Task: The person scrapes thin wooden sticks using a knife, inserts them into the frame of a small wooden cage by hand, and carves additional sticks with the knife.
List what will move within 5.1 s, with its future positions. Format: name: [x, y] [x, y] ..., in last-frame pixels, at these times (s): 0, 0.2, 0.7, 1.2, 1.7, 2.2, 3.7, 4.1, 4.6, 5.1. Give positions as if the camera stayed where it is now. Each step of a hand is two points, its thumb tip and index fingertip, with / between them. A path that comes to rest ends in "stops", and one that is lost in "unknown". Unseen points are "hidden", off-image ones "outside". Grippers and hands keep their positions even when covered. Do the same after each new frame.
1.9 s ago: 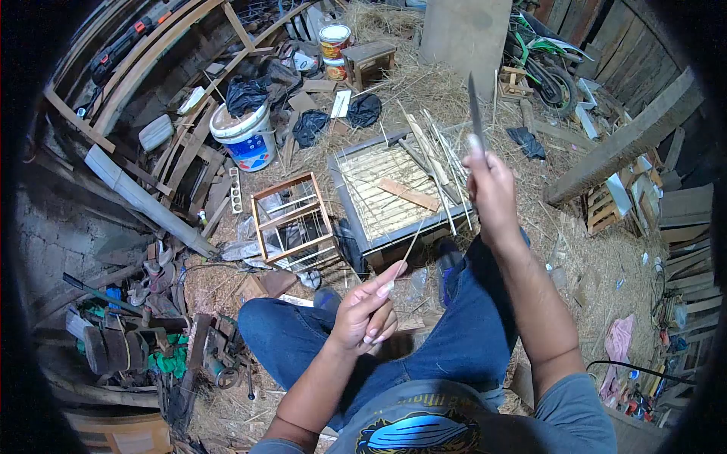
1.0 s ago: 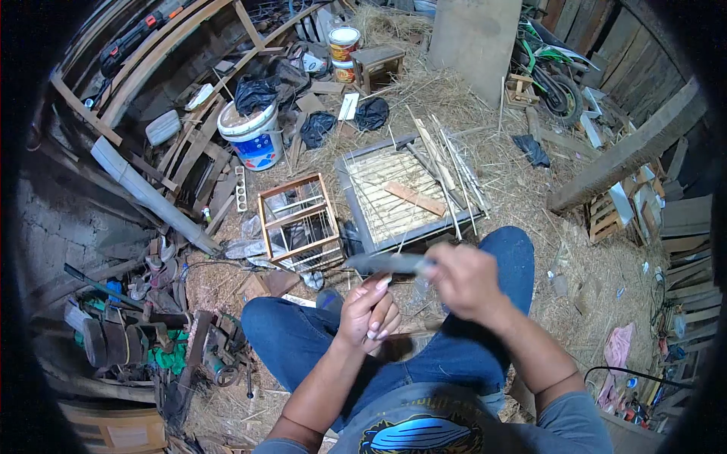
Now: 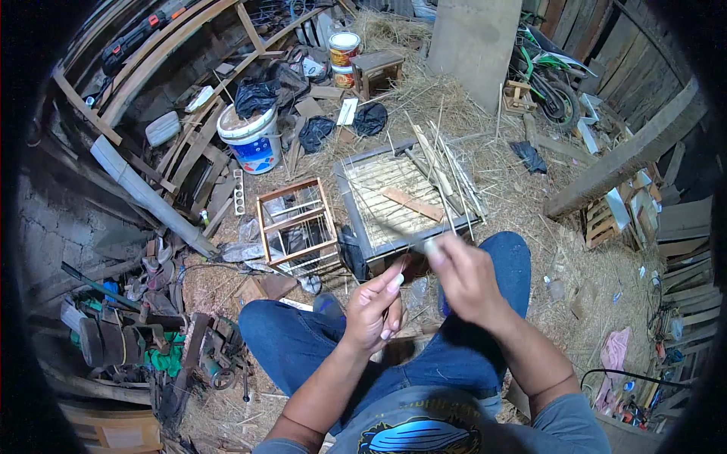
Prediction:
knife with dark handle: [407, 237] [394, 283] [402, 278] [399, 280] [421, 256] [409, 281] [442, 241] [449, 191] [405, 275] [417, 260]
thin wooden stick: [419, 210] [430, 207] [434, 226] [425, 213] [428, 216] [438, 221] [446, 222] [440, 227] [429, 216] [428, 217]
left hand: [394, 282]/[406, 258] [401, 286]/[413, 262] [398, 287]/[415, 263] [394, 292]/[408, 267] [397, 291]/[416, 273] [398, 292]/[416, 271] [400, 297]/[417, 271] [404, 296]/[420, 271] [397, 289]/[414, 266] [397, 291]/[415, 270]
right hand: [428, 252]/[435, 253] [423, 288]/[431, 282] [426, 282]/[438, 275] [425, 285]/[433, 278] [444, 264]/[454, 262] [431, 285]/[444, 279] [444, 253]/[445, 249] [440, 217]/[440, 230] [432, 283]/[440, 279] [436, 268]/[448, 269]

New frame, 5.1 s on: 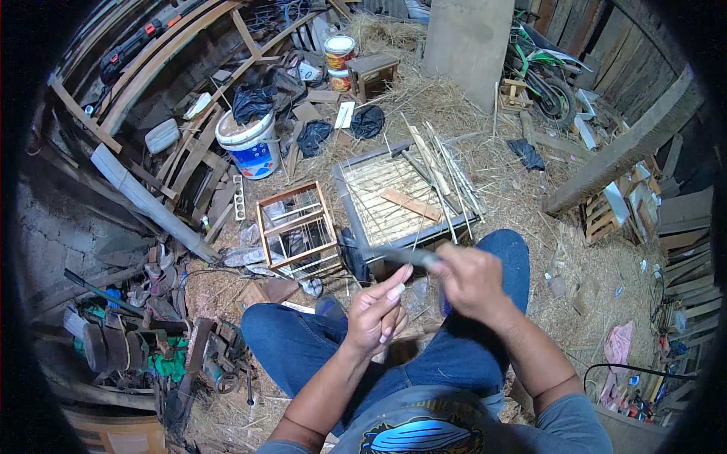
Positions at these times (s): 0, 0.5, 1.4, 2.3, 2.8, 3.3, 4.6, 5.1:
knife with dark handle: [413, 258] [420, 242] [426, 228] [422, 242] [406, 261] [440, 189] [442, 208] [392, 217]
thin wooden stick: [423, 216] [428, 223] [429, 197] [426, 222] [427, 223] [433, 224] [408, 220] [358, 252]
left hand: [394, 289]/[412, 268] [397, 296]/[411, 272] [392, 288]/[407, 265] [390, 294]/[406, 269] [388, 291]/[408, 268] [396, 291]/[415, 269] [372, 298]/[390, 276] [336, 307]/[349, 286]
right hand: [432, 266]/[444, 266] [441, 253]/[450, 254] [434, 234]/[431, 237] [439, 256]/[446, 257] [427, 267]/[441, 266] [429, 217]/[425, 225] [447, 227]/[448, 229] [400, 228]/[409, 222]

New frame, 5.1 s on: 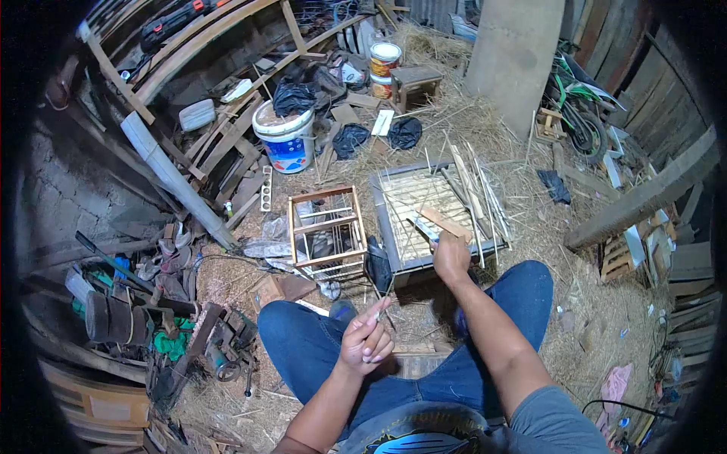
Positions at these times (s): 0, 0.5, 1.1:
thin wooden stick: [400, 266] [412, 244] [391, 200]
left hand: [370, 318]/[387, 298] [376, 313]/[392, 296] [375, 274]/[366, 241]
right hand: [434, 245]/[443, 241] [431, 191]/[416, 197] [390, 250]/[382, 245]

